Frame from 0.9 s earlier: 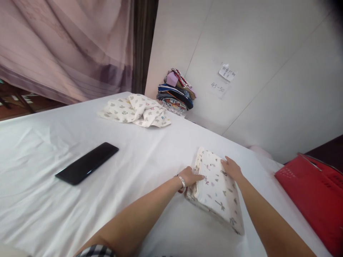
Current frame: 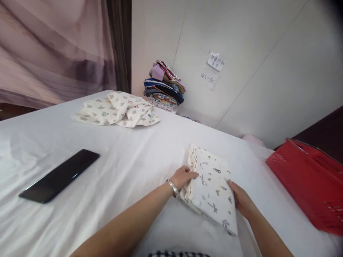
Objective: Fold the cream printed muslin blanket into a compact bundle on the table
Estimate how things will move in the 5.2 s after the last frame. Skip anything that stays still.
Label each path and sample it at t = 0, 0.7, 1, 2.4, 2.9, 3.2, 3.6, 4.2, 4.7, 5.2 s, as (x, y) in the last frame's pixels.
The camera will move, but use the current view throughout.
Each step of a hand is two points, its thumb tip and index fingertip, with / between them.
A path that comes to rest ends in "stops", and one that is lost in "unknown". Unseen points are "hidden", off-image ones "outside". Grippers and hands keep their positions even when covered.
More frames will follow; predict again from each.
folded cream printed muslin blanket: (210, 186) (206, 184) (209, 184) (207, 185) (204, 182) (203, 183) (204, 184) (204, 184) (209, 185) (205, 170)
left hand: (197, 175)/(191, 174) (192, 168)/(185, 158) (195, 175)/(188, 157) (195, 180)/(186, 163) unknown
right hand: (228, 181)/(223, 180) (228, 183)/(224, 176) (226, 183)/(225, 174) (202, 164)/(201, 157) (187, 164)/(191, 160) (190, 169)/(191, 159) (193, 168)/(192, 157) (188, 167)/(187, 161) (228, 173)/(232, 170) (223, 160)/(222, 158)

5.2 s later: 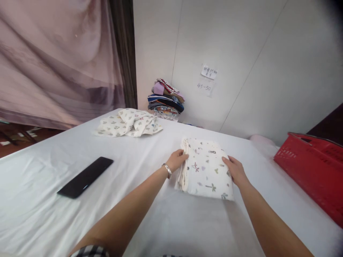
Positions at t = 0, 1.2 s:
folded cream printed muslin blanket: (205, 168) (198, 170)
left hand: (187, 157)/(187, 156) (184, 178)/(172, 167)
right hand: (222, 158)/(222, 156) (222, 187)/(223, 179)

